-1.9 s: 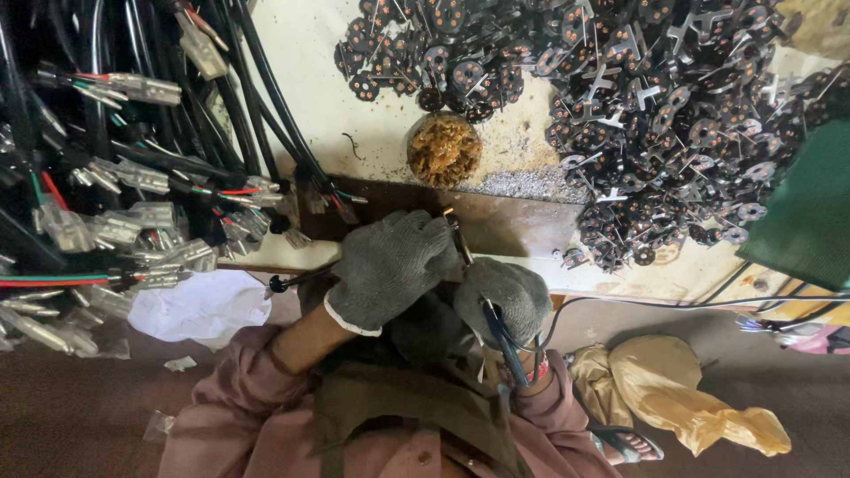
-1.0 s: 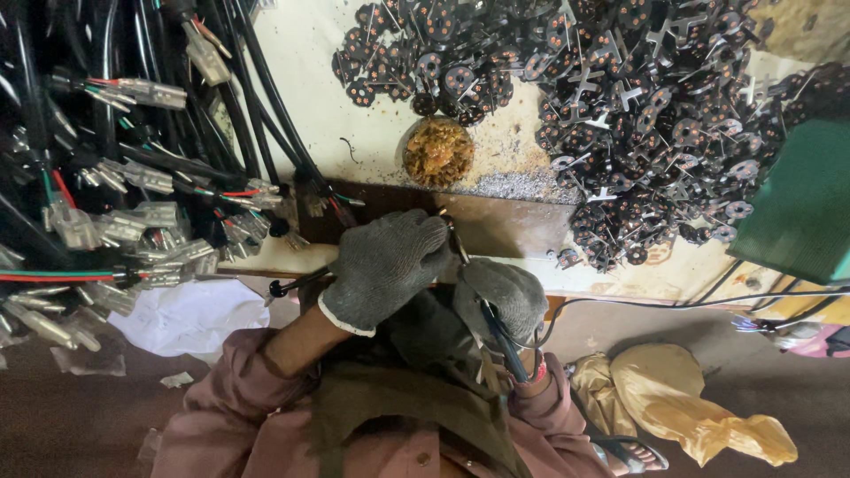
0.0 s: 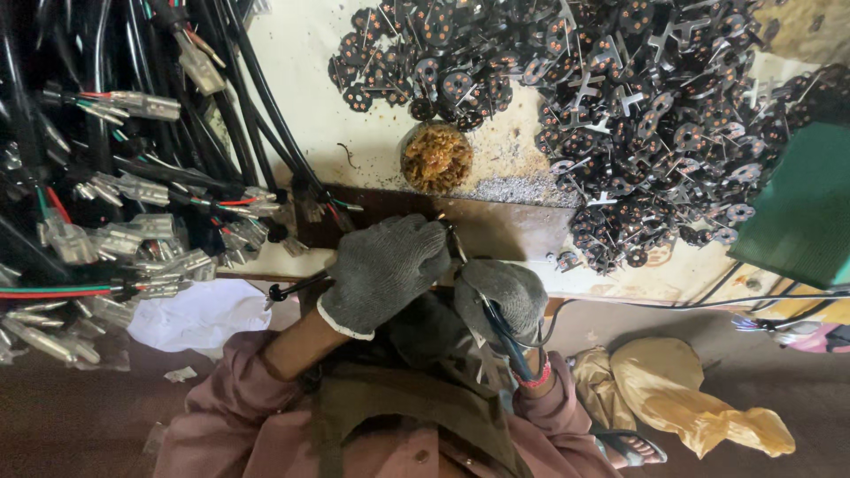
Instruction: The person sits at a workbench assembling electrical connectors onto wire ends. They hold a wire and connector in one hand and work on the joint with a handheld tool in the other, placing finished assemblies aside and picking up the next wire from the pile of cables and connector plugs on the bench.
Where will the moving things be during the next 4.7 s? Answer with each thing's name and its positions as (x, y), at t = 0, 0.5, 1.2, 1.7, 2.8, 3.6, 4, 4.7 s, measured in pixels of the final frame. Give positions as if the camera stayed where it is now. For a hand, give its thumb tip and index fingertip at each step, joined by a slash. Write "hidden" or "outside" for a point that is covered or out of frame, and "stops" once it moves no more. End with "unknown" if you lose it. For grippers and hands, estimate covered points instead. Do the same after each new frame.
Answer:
blue-handled soldering iron: (490, 313) (505, 313) (519, 285) (474, 267) (514, 295) (513, 288) (525, 292) (517, 294)
black cable with red and green wires: (313, 279) (313, 280) (313, 276) (318, 276) (435, 270) (435, 257) (447, 258) (351, 213)
round black contact disc: (445, 226) (449, 229) (447, 235) hidden (451, 240) (453, 230) (461, 232) (366, 148)
left hand: (439, 249)/(430, 246) (443, 251)/(431, 243) (445, 257)/(432, 255) (459, 273)/(450, 234) (434, 280)/(439, 263) (437, 262)/(435, 249) (451, 269)/(446, 262) (391, 213)/(382, 199)
right hand: (464, 300)/(473, 280) (484, 278)/(492, 270) (523, 276)/(520, 274) (466, 234)/(461, 206) (450, 273)/(473, 261) (482, 257)/(497, 235) (473, 269)/(516, 249) (481, 254)/(500, 252)

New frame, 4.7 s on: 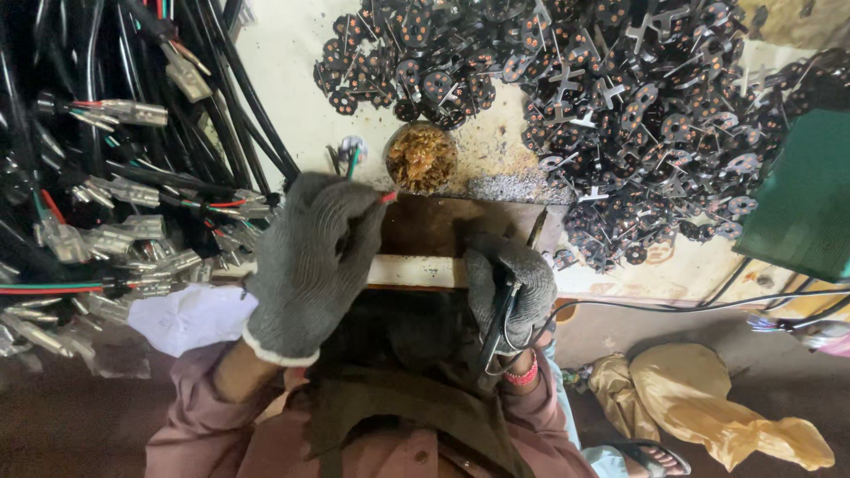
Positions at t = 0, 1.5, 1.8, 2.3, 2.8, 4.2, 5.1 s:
blue-handled soldering iron: (511, 292) (485, 288) (486, 285) (492, 321) (480, 325) (492, 315) (548, 300)
black cable with red and green wires: (339, 212) (305, 283) stops
round black contact disc: (352, 149) (443, 234) stops
left hand: (379, 212)/(369, 198) (426, 255)/(425, 241) (431, 247)/(425, 237) (434, 259)/(427, 238) (433, 259)/(425, 251) (435, 257)/(431, 248) (435, 258)/(435, 242)
right hand: (475, 253)/(493, 251) (441, 258)/(456, 232) (448, 254)/(461, 236) (459, 307)/(465, 292) (457, 304)/(461, 285) (496, 279)/(483, 286) (540, 275)/(541, 253)

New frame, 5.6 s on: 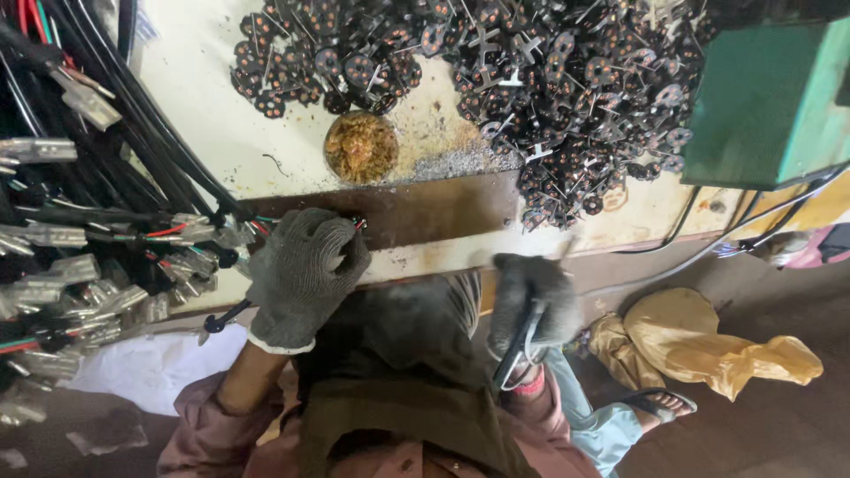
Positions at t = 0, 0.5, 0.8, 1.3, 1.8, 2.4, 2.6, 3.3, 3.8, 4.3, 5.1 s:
blue-handled soldering iron: (537, 313) (531, 283) (555, 289) (470, 263) (459, 275) (456, 270) (475, 263) (497, 252) (492, 252) (560, 283) (470, 275)
black cable with red and green wires: (242, 307) (242, 306) (242, 306) (239, 304) (240, 304) (279, 298) (359, 245) hidden hidden hidden hidden
round black contact disc: (359, 223) (365, 222) (364, 223) (366, 222) (365, 221) (394, 226) (404, 228) hidden hidden hidden hidden
black cable with red and green wires: hidden hidden hidden hidden hidden hidden hidden hidden (116, 94) (422, 276) (383, 265)
left hand: (360, 233)/(352, 232) (362, 236)/(351, 231) (362, 236)/(355, 229) (363, 237)/(353, 232) (363, 236)/(354, 233) (406, 253)/(393, 235) (364, 265)/(349, 237) (338, 203)/(276, 155) (167, 227)/(96, 189) (401, 289)/(411, 266) (388, 280)/(382, 258)
right hand: (506, 242)/(526, 232) (486, 228)/(518, 224) (530, 238)/(548, 224) (462, 235)/(448, 206) (441, 232)/(443, 218) (444, 233)/(443, 221) (439, 227)/(463, 219) (464, 215)/(478, 200) (468, 219)/(481, 209) (507, 227)/(521, 223) (410, 267)/(445, 237)

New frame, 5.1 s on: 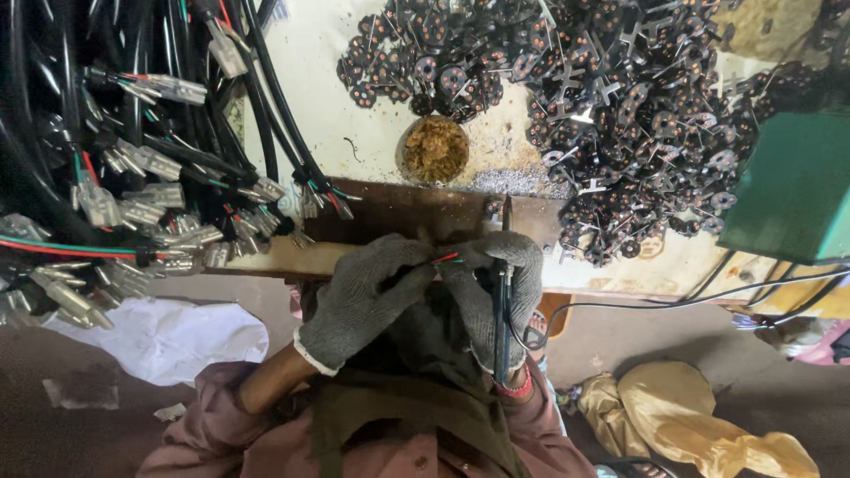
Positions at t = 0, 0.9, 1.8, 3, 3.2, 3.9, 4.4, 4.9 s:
blue-handled soldering iron: (503, 289) (510, 299) (516, 289) (500, 310) (488, 311) (493, 309) (497, 311) (489, 310)
black cable with red and green wires: (422, 264) (436, 280) (339, 231) (310, 276) (309, 275) (306, 268) (306, 265) (307, 259)
round black contact disc: (493, 210) (493, 210) (493, 210) (447, 221) stops
left hand: (425, 279)/(423, 258) (427, 282)/(431, 270) (401, 200)/(389, 190) (436, 245)/(426, 237) (436, 244)/(426, 237) (442, 248)/(437, 230) (444, 242)/(430, 233) (443, 239)/(434, 231)
right hand: (447, 271)/(487, 249) (460, 287)/(489, 261) (488, 227)/(520, 207) (472, 290)/(480, 276) (462, 287)/(469, 279) (467, 288)/(472, 278) (476, 300)/(481, 282) (461, 295)/(469, 280)

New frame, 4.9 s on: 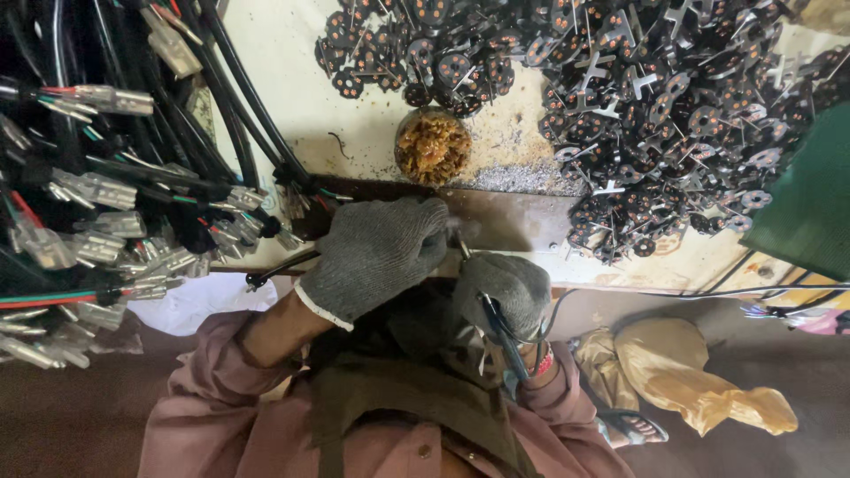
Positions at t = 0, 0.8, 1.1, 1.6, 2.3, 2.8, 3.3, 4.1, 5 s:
blue-handled soldering iron: (489, 308) (493, 306) (487, 305) (587, 342) (478, 265) (460, 305) (496, 294) (512, 284) (542, 287)
black cable with red and green wires: (296, 262) (296, 261) (295, 259) (283, 263) (291, 265) (304, 285) (304, 290) (429, 254) (349, 236)
round black contact disc: (449, 223) (448, 222) (449, 222) (436, 225) (441, 224) (444, 223) (439, 215) (446, 224) (378, 183)
left hand: (442, 237)/(433, 228) (439, 238)/(428, 233) (441, 239)/(426, 235) (430, 240)/(420, 232) (442, 255)/(427, 230) (438, 235)/(424, 232) (440, 235)/(416, 224) (433, 262)/(430, 246) (394, 216)/(385, 209)
right hand: (460, 290)/(470, 277) (465, 279)/(471, 269) (464, 287)/(470, 269) (575, 308)/(586, 299) (455, 235)/(479, 235) (433, 280)/(449, 275) (450, 273)/(471, 253) (479, 264)/(500, 233) (495, 238)/(540, 241)

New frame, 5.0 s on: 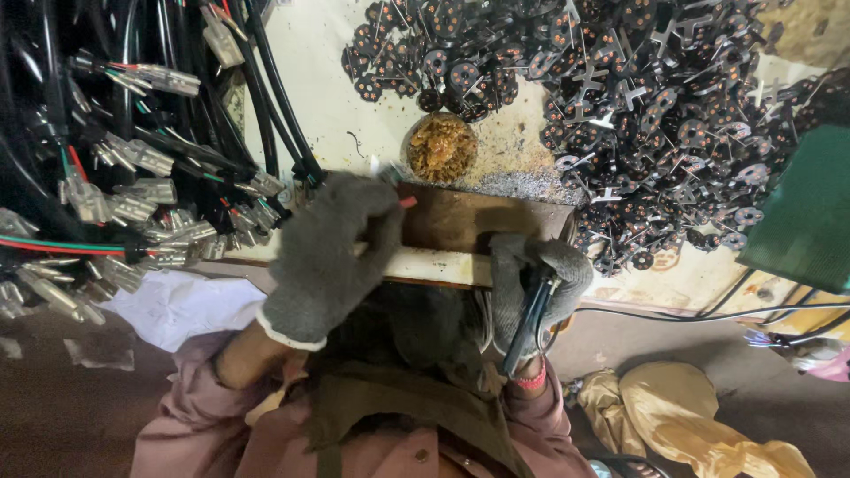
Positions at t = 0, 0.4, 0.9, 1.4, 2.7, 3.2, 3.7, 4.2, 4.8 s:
blue-handled soldering iron: (542, 295) (526, 293) (489, 284) (491, 286) (491, 278) (495, 314) (481, 318) (494, 318) (478, 314)
black cable with red and green wires: (359, 226) (376, 171) (435, 262) (309, 271) (306, 260) stops
round black contact disc: (389, 175) (402, 114) (448, 230) hidden (453, 232) stops
left hand: (402, 211)/(394, 202) (420, 165)/(408, 151) (438, 268)/(442, 251) (444, 245)/(438, 232) (441, 246)/(438, 226) (439, 244)/(437, 228) (444, 245)/(441, 230) (442, 249)/(439, 226) (443, 250)/(437, 233)
right hand: (497, 248)/(540, 249) (491, 252)/(525, 252) (455, 255)/(473, 239) (455, 242)/(469, 225) (450, 244)/(472, 220) (467, 293)/(474, 283) (462, 290)/(462, 275) (470, 284)/(477, 279) (457, 291)/(464, 275)

